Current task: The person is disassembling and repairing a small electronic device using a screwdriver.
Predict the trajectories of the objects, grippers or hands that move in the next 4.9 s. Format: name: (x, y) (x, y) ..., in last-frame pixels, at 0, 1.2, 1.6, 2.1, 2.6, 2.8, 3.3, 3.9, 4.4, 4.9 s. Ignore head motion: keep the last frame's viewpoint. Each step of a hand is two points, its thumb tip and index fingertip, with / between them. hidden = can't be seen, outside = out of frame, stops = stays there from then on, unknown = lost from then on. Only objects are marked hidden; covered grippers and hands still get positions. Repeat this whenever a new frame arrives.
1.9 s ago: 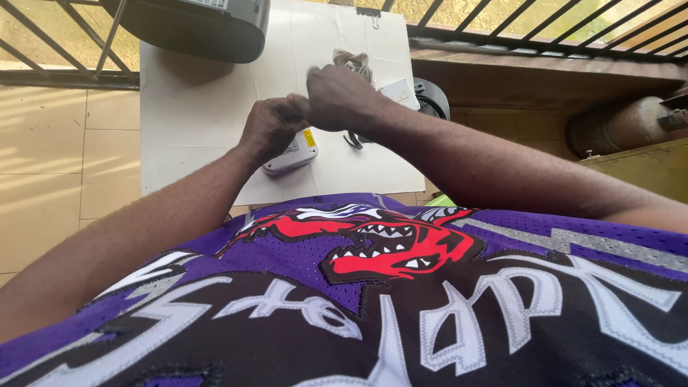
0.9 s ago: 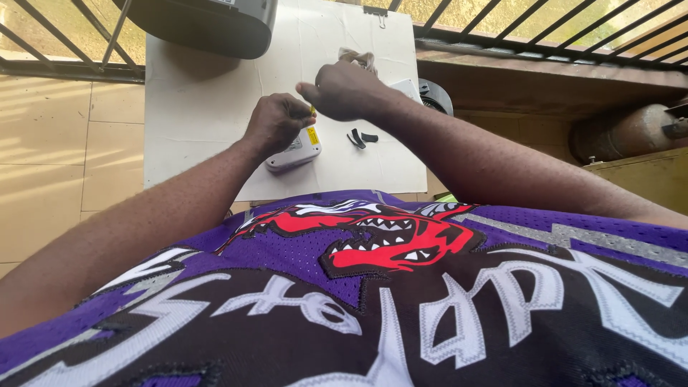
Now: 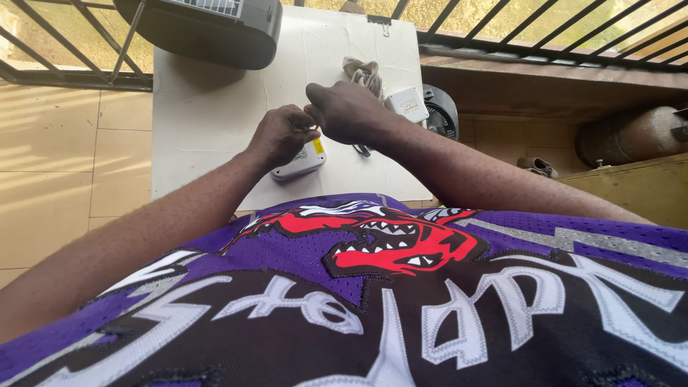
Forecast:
right hand: (305, 111)/(322, 109) (303, 113)/(327, 97) (304, 115)/(314, 108) (313, 104)/(329, 97) (321, 104)/(329, 99) (321, 114)/(323, 94) (321, 118)/(318, 99) (322, 112)/(323, 102) (316, 107)/(316, 93) (318, 98)/(318, 83)

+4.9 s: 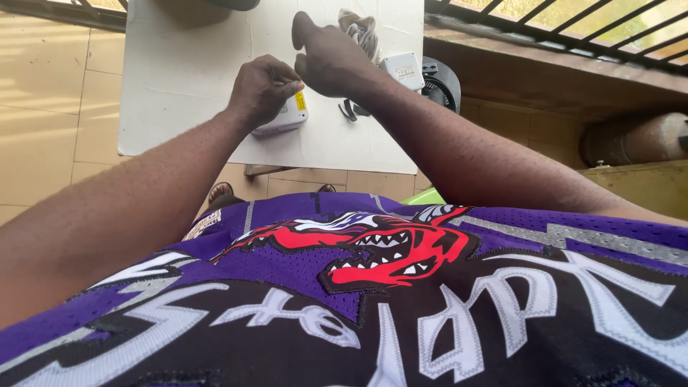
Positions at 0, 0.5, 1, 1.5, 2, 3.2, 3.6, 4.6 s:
small white electronic device with yellow label: (281, 113) (282, 120) (285, 125) (286, 126) (287, 125) stops
screwdriver with yellow shaft: hidden hidden (299, 90) (307, 90) (308, 82) (336, 78) (352, 117) hidden
left hand: (301, 84)/(297, 82) (294, 92)/(289, 84) (303, 97)/(299, 94) (298, 99)/(301, 96) (287, 101)/(294, 86) (293, 113)/(290, 98) (291, 114)/(288, 98) (290, 115)/(284, 98)
right hand: (303, 57)/(302, 39) (283, 73)/(290, 48) (305, 80)/(305, 61) (304, 71)/(311, 58) (305, 66)/(310, 51) (327, 36)/(329, 42) (324, 81)/(319, 78) (305, 96)/(306, 94)

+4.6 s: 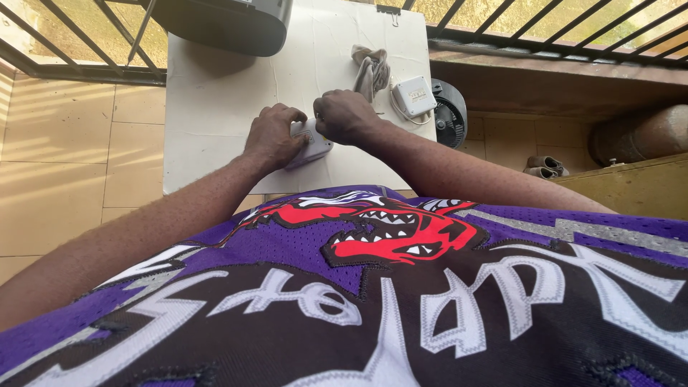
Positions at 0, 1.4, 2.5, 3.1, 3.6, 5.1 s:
screwdriver with yellow shaft: hidden (355, 121) (339, 111) (330, 119) (323, 121) (337, 116)
left hand: (307, 139)/(302, 123) (311, 176)/(302, 121) (321, 160)/(284, 116) stops
right hand: (323, 122)/(324, 120) (354, 95)/(346, 85) (336, 97)/(345, 102) (321, 105)/(346, 109) (321, 114)/(326, 114) (336, 101)/(357, 106)

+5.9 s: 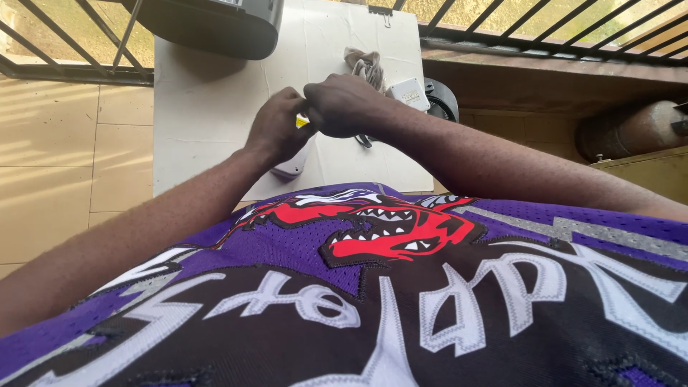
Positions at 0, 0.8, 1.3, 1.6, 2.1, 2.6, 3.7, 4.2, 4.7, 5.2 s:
left hand: (318, 126)/(310, 113) (316, 121)/(315, 125) (312, 126)/(311, 128) (319, 127)/(314, 129) (318, 129)/(314, 127) (317, 127)/(316, 124) (317, 133)/(313, 130) stops
right hand: (309, 111)/(320, 108) (306, 115)/(317, 110) (308, 113)/(329, 117) (310, 113)/(324, 109) (308, 105)/(332, 115) (300, 110)/(331, 108) (307, 122)/(316, 113) (310, 113)/(333, 121) (305, 122)/(329, 110) (318, 119)/(328, 108)

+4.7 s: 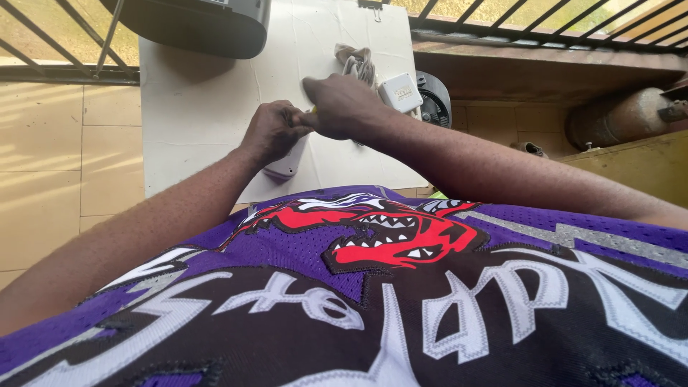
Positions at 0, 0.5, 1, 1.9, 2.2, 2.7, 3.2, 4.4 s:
screwdriver with yellow shaft: (313, 111) (310, 114) (313, 116) (310, 112) (314, 110) (313, 109) (309, 108) (310, 96)
left hand: (311, 129)/(301, 127) (307, 130)/(304, 124) (288, 132)/(291, 124) (285, 136)/(286, 126) (285, 136)/(285, 126) stops
right hand: (297, 118)/(320, 105) (309, 114)/(320, 103) (307, 108)/(324, 109) (321, 104)/(320, 107) (306, 94)/(334, 108) (303, 93)/(327, 107) (300, 91)/(318, 88) (307, 83)/(313, 78)

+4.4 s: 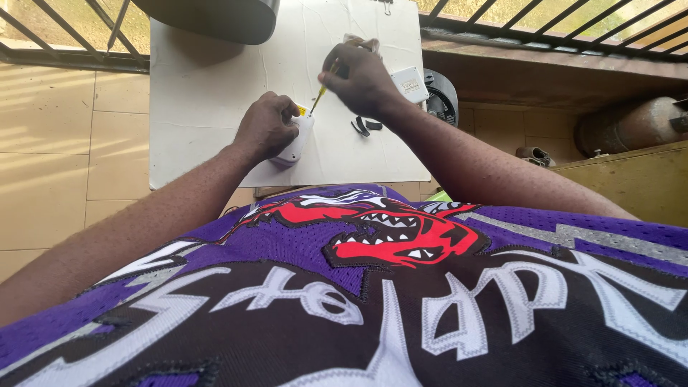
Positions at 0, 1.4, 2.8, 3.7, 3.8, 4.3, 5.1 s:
screwdriver with yellow shaft: (324, 89) hidden hidden (335, 125) (334, 123) (359, 131) (337, 104)
left hand: (291, 127)/(292, 118) (295, 130)/(295, 120) (313, 132)/(276, 98) (300, 117)/(241, 113) (300, 115)/(243, 114) (305, 136)/(267, 104) (319, 166)/(301, 118)
right hand: (321, 76)/(328, 71) (317, 103)/(326, 104) (317, 117)/(318, 128) (312, 139)/(310, 133) (312, 141)/(312, 133) (338, 106)/(331, 112) (339, 92)/(346, 112)

